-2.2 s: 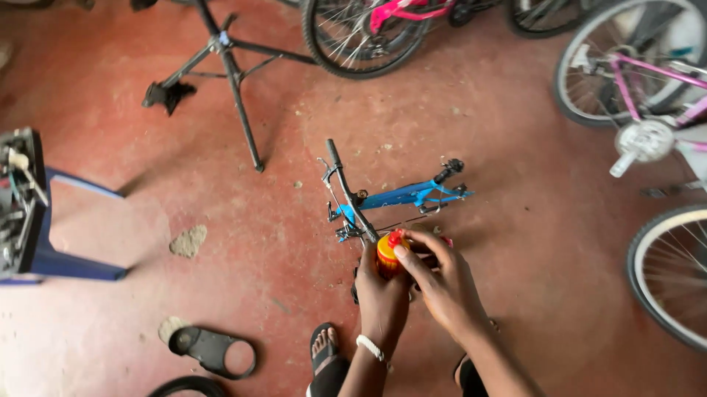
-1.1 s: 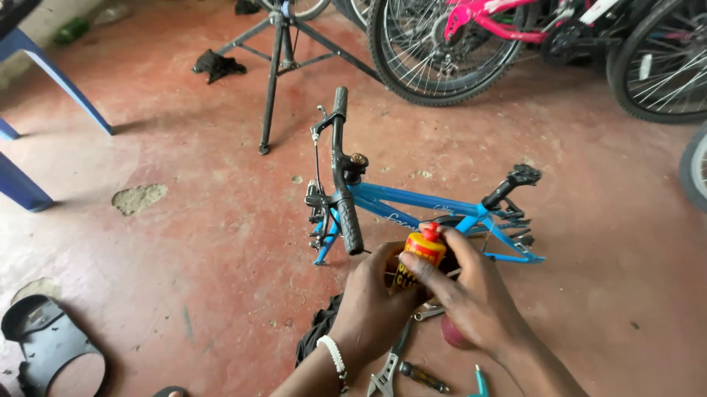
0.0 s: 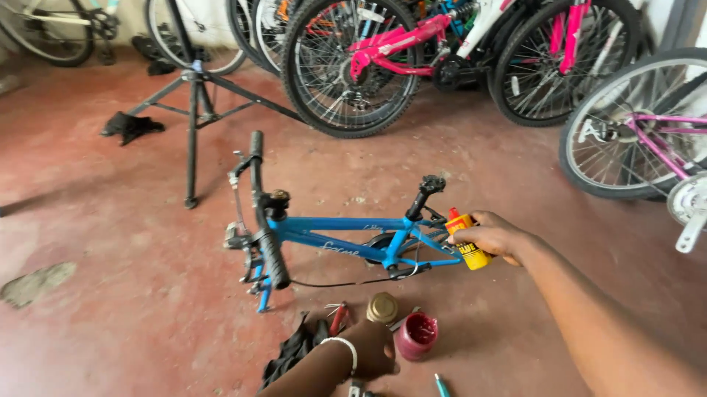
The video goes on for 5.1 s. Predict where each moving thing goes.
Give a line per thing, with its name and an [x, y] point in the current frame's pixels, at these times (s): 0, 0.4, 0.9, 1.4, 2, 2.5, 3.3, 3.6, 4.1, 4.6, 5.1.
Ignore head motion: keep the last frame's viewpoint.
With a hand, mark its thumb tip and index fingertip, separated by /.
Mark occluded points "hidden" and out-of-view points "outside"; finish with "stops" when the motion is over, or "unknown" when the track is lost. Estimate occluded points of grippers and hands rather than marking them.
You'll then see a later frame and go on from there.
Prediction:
yellow glue bottle with red cap: [468, 240] [468, 233] [462, 228] [465, 219] [463, 207] [454, 198] [453, 197] [452, 195] stops
long black brake cable: [356, 283] [373, 282] [377, 281] [379, 285] [377, 271] [380, 284] [377, 285] [379, 283] [380, 284] [378, 281] [372, 280]
left hand: [391, 371]/[385, 363] [421, 274]/[424, 276] [442, 242]/[436, 222] [439, 215]/[432, 218] [427, 212]/[433, 215] [445, 227]/[423, 213] [432, 221]/[432, 217] [435, 220]/[435, 216] [436, 221]/[435, 215] [436, 218]/[435, 217] [429, 220]/[431, 214]
right hand: [455, 240]/[457, 232] [454, 234]/[466, 220] [456, 211]/[460, 225] [463, 206]/[465, 212] [467, 191]/[465, 202] [456, 188]/[467, 196] [453, 189]/[455, 179] [454, 183]/[454, 180] [456, 179]/[453, 176] [452, 179]/[451, 175] [451, 185]/[451, 179]

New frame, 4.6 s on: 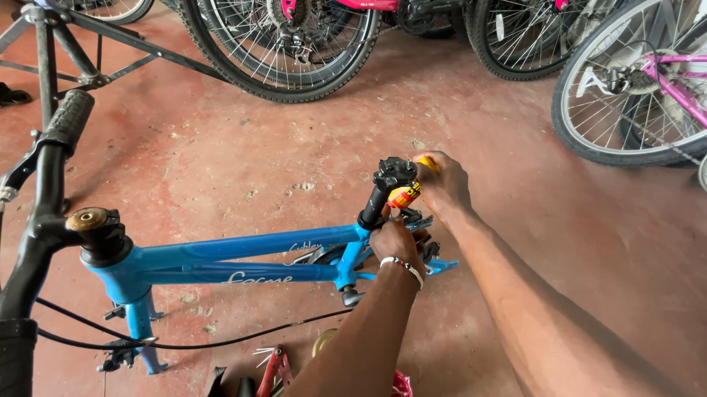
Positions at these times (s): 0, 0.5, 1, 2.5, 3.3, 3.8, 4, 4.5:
yellow glue bottle with red cap: [411, 185] [408, 189] [410, 192] [425, 207] [405, 241] [388, 260] [379, 262] [368, 282]
long black brake cable: [313, 319] [307, 314] [288, 309] [291, 299] [286, 310] [288, 310] [282, 314] [236, 323]
left hand: [392, 222]/[393, 219] [386, 223]/[388, 214] [385, 238]/[393, 231] [388, 230]/[394, 229] [429, 242]/[409, 224] [430, 243]/[408, 236] [405, 241]/[389, 244] [414, 270]/[401, 265]
right hand: [414, 165]/[412, 160] [413, 173]/[413, 165] [413, 176]/[416, 167] [427, 191]/[427, 184] [413, 254]/[410, 238] [401, 246]/[398, 253] [404, 236]/[403, 247] [413, 208]/[414, 217]

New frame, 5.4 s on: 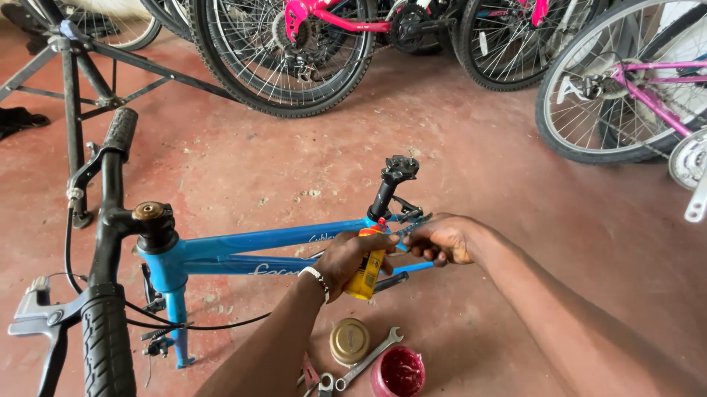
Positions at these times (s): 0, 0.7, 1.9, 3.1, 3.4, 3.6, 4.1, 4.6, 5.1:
yellow glue bottle with red cap: [368, 264] [384, 272] [431, 206] [427, 205] [426, 208] [428, 208] [429, 211] [431, 206] [434, 205]
long black brake cable: [263, 316] [264, 326] [289, 326] [283, 325] [278, 323] [279, 314] [268, 316] [261, 311] [259, 313]
left hand: [400, 242]/[391, 248] [409, 247]/[402, 253] [391, 235]/[400, 220] [390, 235]/[397, 222] [388, 229]/[391, 225] [387, 229]/[393, 222] [388, 228]/[393, 221] [386, 227]/[394, 215] [385, 223]/[392, 218]
right hand: [408, 241]/[409, 247] [424, 205]/[426, 219] [419, 215]/[438, 188] [431, 207]/[431, 187] [430, 210]/[430, 191] [433, 208]/[434, 191] [437, 211]/[439, 195] [438, 204]/[444, 191] [438, 199]/[445, 190]

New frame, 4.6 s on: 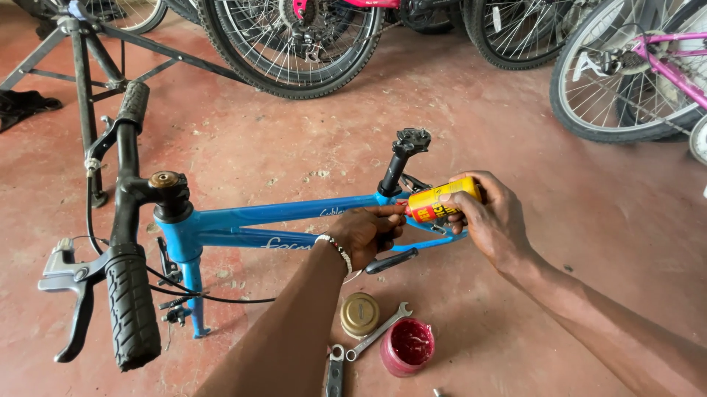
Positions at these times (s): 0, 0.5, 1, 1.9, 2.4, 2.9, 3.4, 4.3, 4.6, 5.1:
yellow glue bottle with red cap: [442, 200] [445, 198] [442, 196] [384, 255] [343, 299] [344, 296] [346, 293] [428, 244] [455, 201] [453, 200]
long black brake cable: [268, 300] [267, 301] [267, 301] [259, 310] [218, 310] [293, 309] [298, 309] [288, 292] [278, 288] [276, 294]
left hand: [395, 220]/[403, 208] [394, 216]/[401, 211] [394, 217]/[401, 215] [409, 230]/[410, 239] [381, 310]/[378, 307] [383, 315]/[380, 295] [384, 305]/[386, 286] [401, 223]/[407, 222] [403, 217]/[407, 209] [402, 226]/[411, 213]
right hand: [449, 198]/[455, 184] [449, 192]/[457, 184] [445, 195]/[454, 182] [379, 275]/[372, 281] [409, 233]/[404, 247] [394, 245]/[401, 255] [415, 221]/[403, 242] [416, 263]/[437, 240] [453, 207]/[461, 195] [451, 205]/[461, 190]

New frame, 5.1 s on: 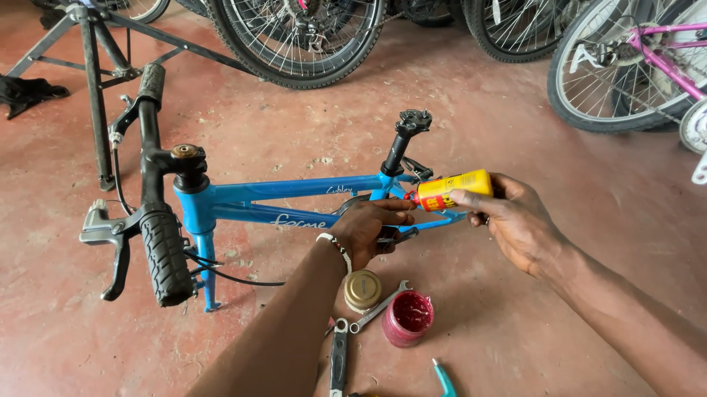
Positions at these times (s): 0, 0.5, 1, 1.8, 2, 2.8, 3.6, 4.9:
yellow glue bottle with red cap: [453, 191] [448, 197] [441, 200] [420, 213] [419, 215] [418, 216] [414, 218] [439, 207]
long black brake cable: [278, 283] [277, 287] [267, 284] [249, 277] [246, 276] [236, 280] [237, 277] [263, 277]
left hand: [402, 217]/[411, 205] [397, 221]/[410, 211] [394, 222]/[401, 214] [379, 236]/[383, 235] [374, 243]/[383, 235] [372, 241]/[379, 235] [365, 245]/[384, 227] [379, 245]/[381, 241]
right hand: [451, 195]/[461, 181] [448, 196]/[455, 190] [441, 199]/[450, 194] [422, 213]/[430, 209] [422, 214]/[428, 211] [420, 213]/[431, 215] [414, 217]/[424, 209] [450, 197]/[450, 218]

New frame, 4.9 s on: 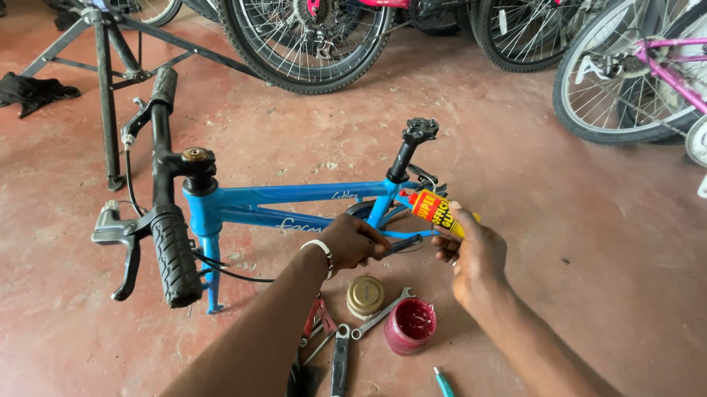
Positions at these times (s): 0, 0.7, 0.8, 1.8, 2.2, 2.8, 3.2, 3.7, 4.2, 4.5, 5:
yellow glue bottle with red cap: [442, 214] [404, 254] [382, 260] [123, 307] [69, 287] [57, 287] [52, 283] [45, 280] [186, 307] [236, 300] [298, 252]
left hand: [382, 251]/[385, 247] [390, 241]/[388, 265] [386, 244]/[381, 258] [82, 286]/[124, 267] [18, 261]/[87, 241] [2, 259]/[76, 237] outside/[52, 250] outside/[51, 242] [160, 288]/[190, 272] [185, 284]/[211, 281] [146, 231]/[147, 231]
right hand: [452, 203]/[453, 225] [418, 257]/[405, 263] [386, 276]/[395, 273] [177, 274]/[164, 250] [151, 254]/[130, 236] [133, 218]/[114, 237] [230, 270]/[224, 257] [205, 264]/[221, 267] [209, 291]/[209, 294] [245, 299]/[240, 304] [302, 240]/[295, 249]

